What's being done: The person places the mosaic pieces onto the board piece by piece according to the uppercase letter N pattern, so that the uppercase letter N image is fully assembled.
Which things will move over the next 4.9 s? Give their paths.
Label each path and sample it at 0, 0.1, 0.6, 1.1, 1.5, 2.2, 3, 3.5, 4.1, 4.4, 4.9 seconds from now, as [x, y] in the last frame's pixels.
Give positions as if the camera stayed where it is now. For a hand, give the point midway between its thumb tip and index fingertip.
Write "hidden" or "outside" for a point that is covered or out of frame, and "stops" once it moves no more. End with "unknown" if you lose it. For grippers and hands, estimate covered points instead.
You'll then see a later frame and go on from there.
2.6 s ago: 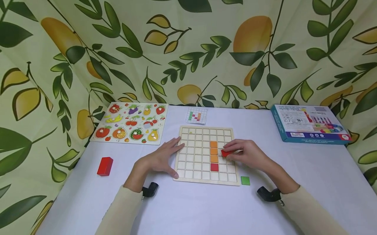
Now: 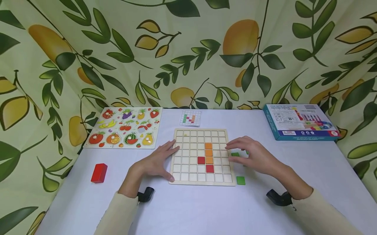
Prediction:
red square mosaic tile: [257, 165] [257, 165] [257, 165] [257, 165] [257, 164] [252, 156] [209, 154] [196, 152] stops
right hand: [231, 156] [237, 156] [255, 164] [256, 167] [257, 166] [253, 159] [212, 157] [196, 154] [194, 156] stops

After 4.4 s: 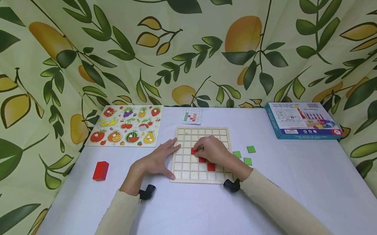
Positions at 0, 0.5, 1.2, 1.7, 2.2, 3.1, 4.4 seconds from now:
green square mosaic tile: [251, 149] [251, 149] [251, 149] [251, 149] [251, 149] [251, 149] [229, 140]
right hand: [196, 155] [196, 156] [218, 139] [239, 142] [253, 149] [253, 150] [232, 144]

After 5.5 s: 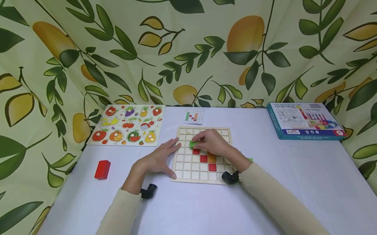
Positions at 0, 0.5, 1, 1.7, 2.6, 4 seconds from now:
right hand: [194, 146] [190, 146] [190, 146] [190, 147] [202, 137] [241, 153]

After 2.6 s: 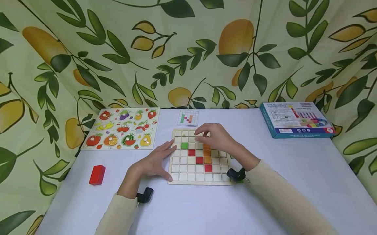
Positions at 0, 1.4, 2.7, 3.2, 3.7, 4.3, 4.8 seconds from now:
green square mosaic tile: [233, 154] [233, 154] [233, 154] [235, 148] [229, 147] [211, 150] [194, 149]
right hand: [197, 138] [235, 153] [235, 157] [237, 150] [233, 151] [214, 154] [195, 153]

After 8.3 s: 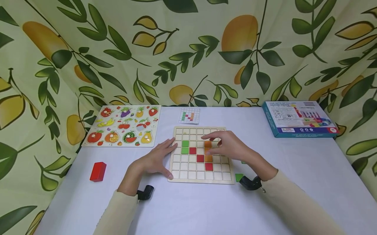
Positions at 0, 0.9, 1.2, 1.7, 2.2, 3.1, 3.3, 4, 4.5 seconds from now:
green square mosaic tile: [243, 162] [243, 162] [243, 162] [243, 162] [246, 160] [247, 155] [244, 155] [227, 153] [207, 153]
right hand: [206, 147] [243, 159] [246, 162] [245, 162] [245, 162] [247, 159] [245, 159] [229, 155] [209, 155]

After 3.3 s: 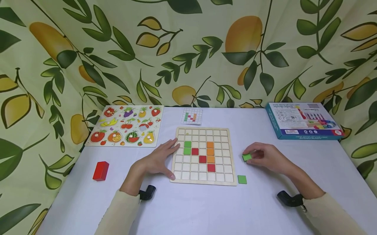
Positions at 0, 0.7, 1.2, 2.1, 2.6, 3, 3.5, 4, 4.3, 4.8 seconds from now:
green square mosaic tile: [247, 157] [229, 154] [210, 154] [190, 156] [188, 158] stops
right hand: [248, 160] [231, 156] [212, 156] [190, 159] [189, 163] [188, 163] [188, 164] [189, 161] [199, 159] [225, 166]

